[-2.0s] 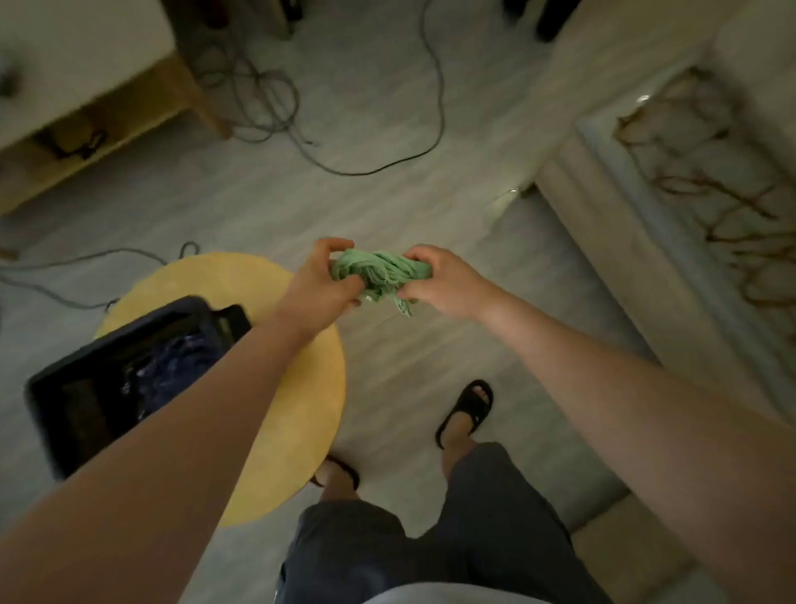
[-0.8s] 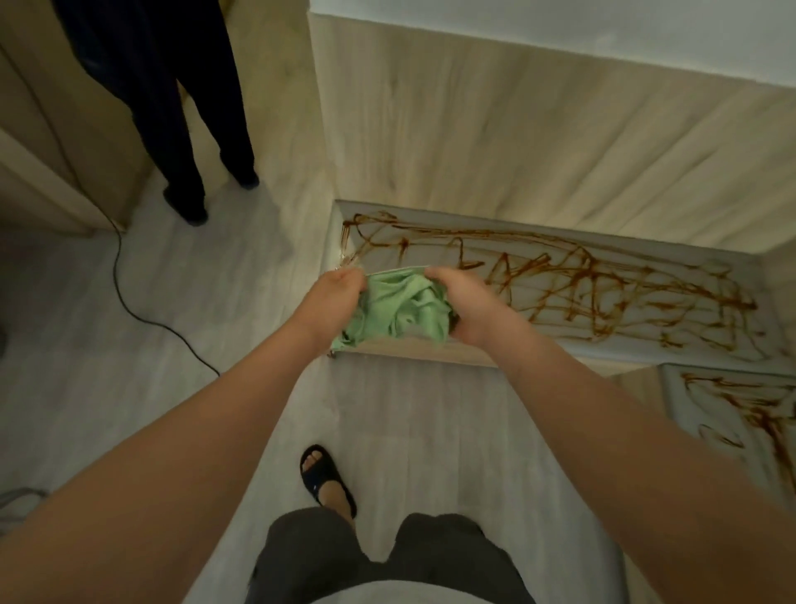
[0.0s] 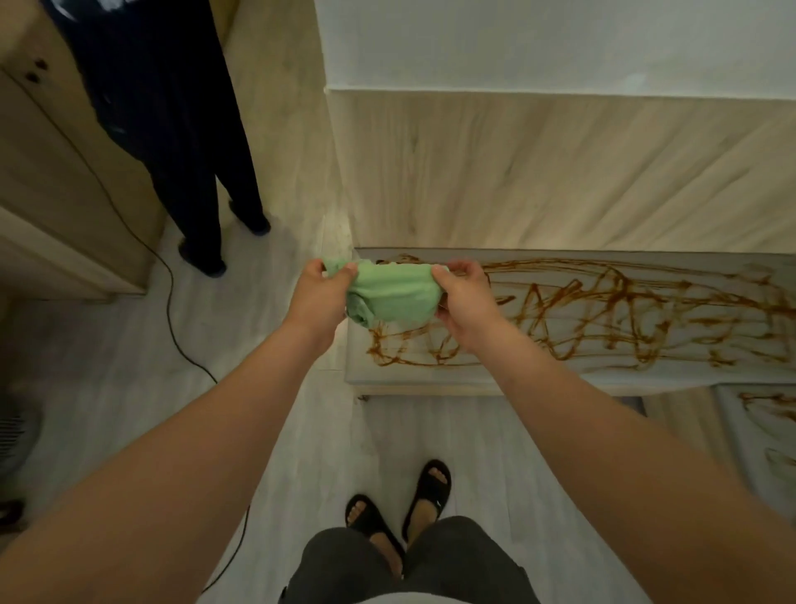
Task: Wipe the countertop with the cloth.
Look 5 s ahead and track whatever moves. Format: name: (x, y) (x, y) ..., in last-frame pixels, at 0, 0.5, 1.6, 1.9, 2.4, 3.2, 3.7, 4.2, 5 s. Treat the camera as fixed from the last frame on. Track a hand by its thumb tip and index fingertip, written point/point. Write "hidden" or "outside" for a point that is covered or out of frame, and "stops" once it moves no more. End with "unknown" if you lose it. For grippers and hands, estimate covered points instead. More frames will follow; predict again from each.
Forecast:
light green cleaning cloth: (394, 294) (389, 272) (376, 358) (374, 358) (374, 318) (370, 279) (371, 270) (385, 269) (403, 287)
left hand: (355, 263)/(352, 265) (358, 274)/(369, 244) (357, 342)/(351, 330) (352, 328)/(355, 328) (351, 301)/(353, 299) (366, 308)/(351, 290) (373, 320)/(357, 273) stops
right hand: (434, 269)/(441, 268) (413, 269)/(414, 251) (391, 346)/(404, 332) (367, 369)/(367, 351) (367, 319)/(367, 300) (362, 277)/(370, 266) (368, 271)/(371, 255) (379, 274)/(390, 255) (393, 292)/(400, 273)

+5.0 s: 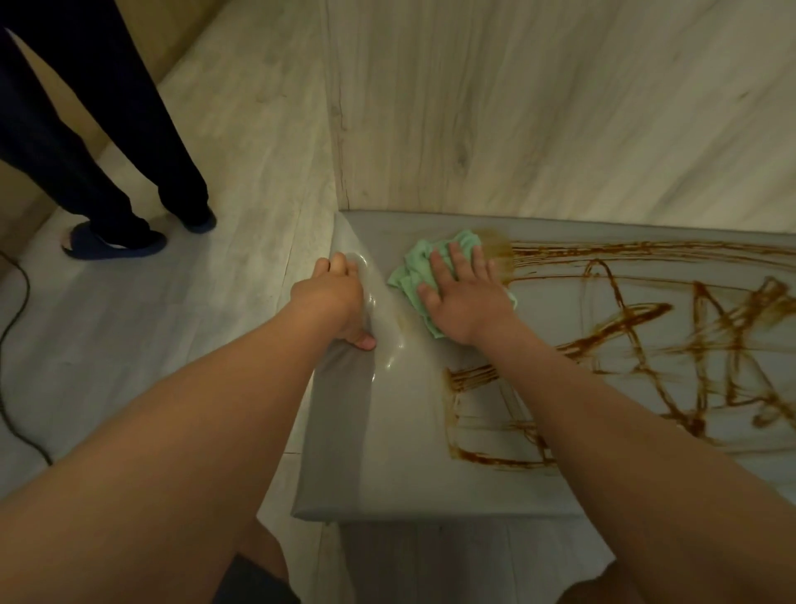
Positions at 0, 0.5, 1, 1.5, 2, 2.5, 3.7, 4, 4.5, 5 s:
light green cleaning cloth: (442, 276) (442, 302) (435, 401) (496, 430) (542, 346) (553, 285) (530, 270) (512, 281) (532, 430) (624, 376)
left hand: (374, 351)/(347, 259) (373, 345)/(349, 259) (380, 331)/(379, 308) (444, 342)/(401, 303) (443, 353)/(408, 292) (433, 354)/(413, 290) (433, 353)/(412, 283) (433, 353)/(414, 285) (445, 339)/(442, 284) (546, 374)/(526, 314)
right hand: (422, 284)/(434, 250) (420, 326)/(435, 284) (425, 436)/(413, 376) (500, 474)/(471, 410) (535, 375)/(526, 327) (554, 298)/(548, 275) (518, 278)/(525, 248) (484, 289)/(498, 255) (529, 476)/(509, 412) (593, 394)/(599, 348)

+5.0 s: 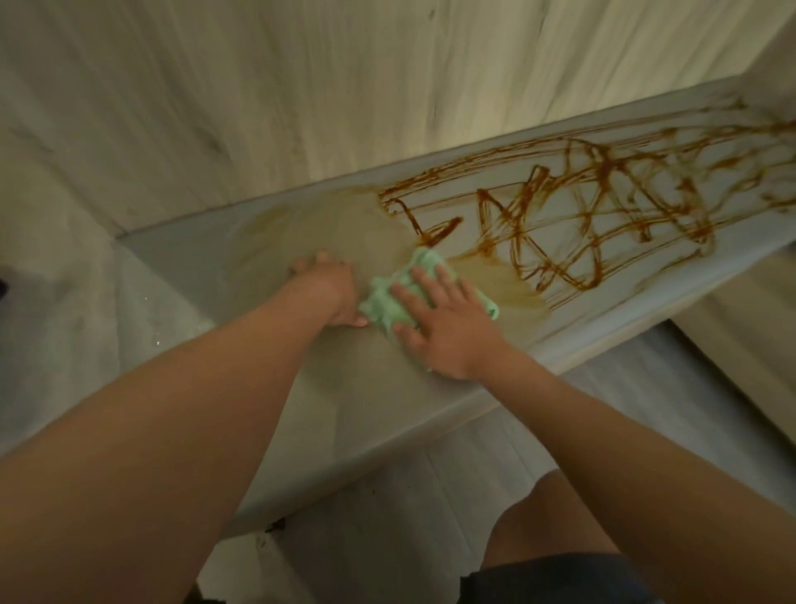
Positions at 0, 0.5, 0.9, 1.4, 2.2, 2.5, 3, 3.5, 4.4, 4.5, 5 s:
light green cleaning cloth: (420, 295) (417, 245) (434, 208) (429, 182) (410, 238) (450, 275) (426, 299) (528, 296) (533, 195) (506, 200) (476, 176)
left hand: (369, 320)/(340, 272) (370, 324)/(339, 280) (365, 327)/(340, 274) (364, 327)/(345, 268) (367, 328)/(341, 269) (364, 323)/(341, 266) (357, 311)/(332, 265) (475, 280)/(439, 268) (480, 287)/(451, 234) (478, 286)/(450, 235) (477, 294)/(450, 238)
right hand: (397, 321)/(397, 279) (396, 262)/(398, 228) (405, 215)/(425, 189) (410, 185)/(435, 165) (390, 254)/(392, 227) (439, 288)/(440, 259) (403, 318)/(403, 279) (540, 322)/(510, 285) (517, 204)/(516, 179) (491, 217)/(483, 189) (465, 191)/(456, 169)

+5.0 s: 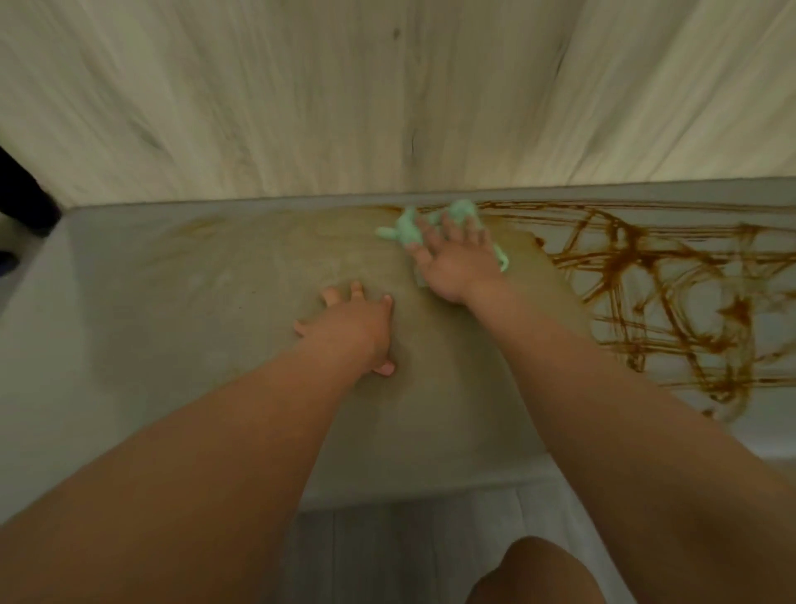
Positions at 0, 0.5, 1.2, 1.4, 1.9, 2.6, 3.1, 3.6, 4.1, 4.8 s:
light green cleaning cloth: (438, 232) (436, 207) (448, 234) (444, 294) (536, 389) (582, 363) (578, 384) (543, 370) (523, 325) (512, 386)
left hand: (387, 371)/(387, 295) (388, 371)/(388, 297) (389, 369)/(387, 295) (390, 366)/(381, 300) (467, 352)/(456, 333) (554, 344)/(519, 315) (537, 325)/(517, 308) (524, 335)/(544, 344) (456, 276)/(469, 281) (471, 392)/(485, 377)
right hand: (413, 247)/(421, 218) (436, 207)/(447, 209) (430, 252)/(435, 220) (437, 325)/(427, 283) (540, 406)/(524, 360) (629, 336)/(574, 331) (632, 337)/(581, 339) (570, 342)/(552, 331) (612, 323)/(587, 310) (552, 363)/(561, 371)

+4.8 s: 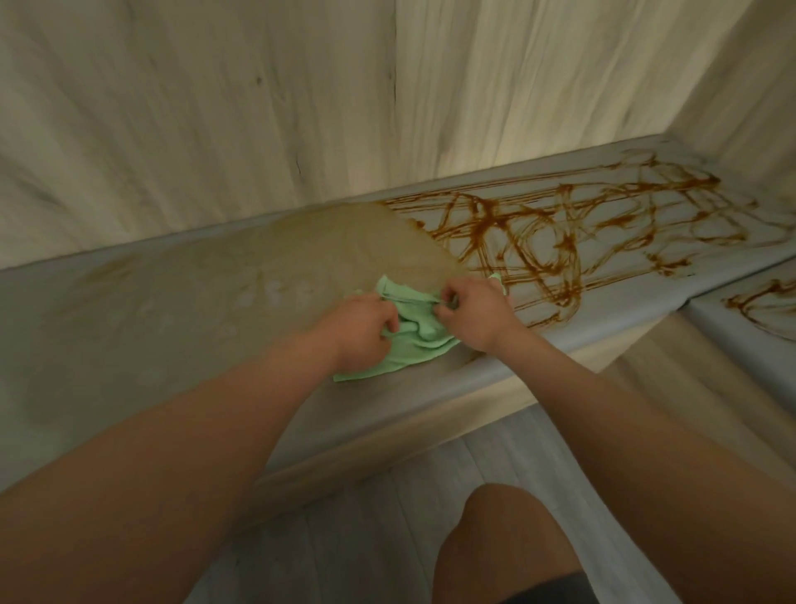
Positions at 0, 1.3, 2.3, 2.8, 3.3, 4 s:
light green cleaning cloth: (412, 329) (436, 276) (467, 342) (509, 280) (487, 241) (428, 223)
left hand: (381, 341)/(391, 329) (411, 222)/(408, 204) (427, 293)/(418, 299) (418, 331)/(396, 271) stops
right hand: (436, 303)/(445, 309) (492, 257)/(486, 235) (447, 345)/(446, 312) (467, 273)/(495, 247) (451, 237)/(473, 216) (427, 228)/(415, 209)

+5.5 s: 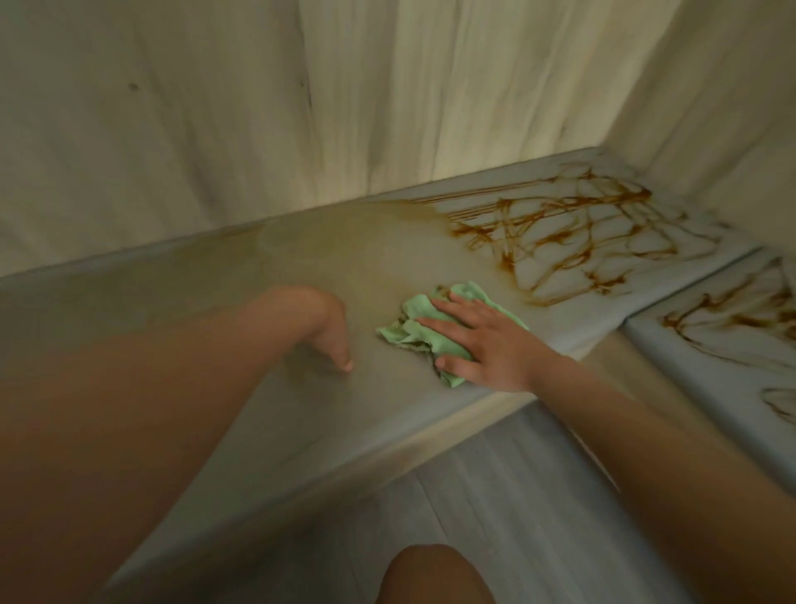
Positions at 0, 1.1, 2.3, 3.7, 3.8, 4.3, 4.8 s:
light green cleaning cloth: (445, 326) (513, 224) (511, 221) (570, 284) (586, 272) (608, 222) (604, 220)
left hand: (355, 365)/(325, 336) (414, 330)/(415, 271) (417, 329)/(417, 273) (538, 290)/(507, 257) (548, 282)/(512, 246) (536, 285)/(497, 231) (534, 286)/(493, 237)
right hand: (440, 358)/(422, 316) (496, 226)/(504, 208) (488, 223)/(501, 210) (566, 285)/(562, 261) (575, 270)/(577, 249) (592, 217)/(606, 207) (588, 218)/(607, 209)

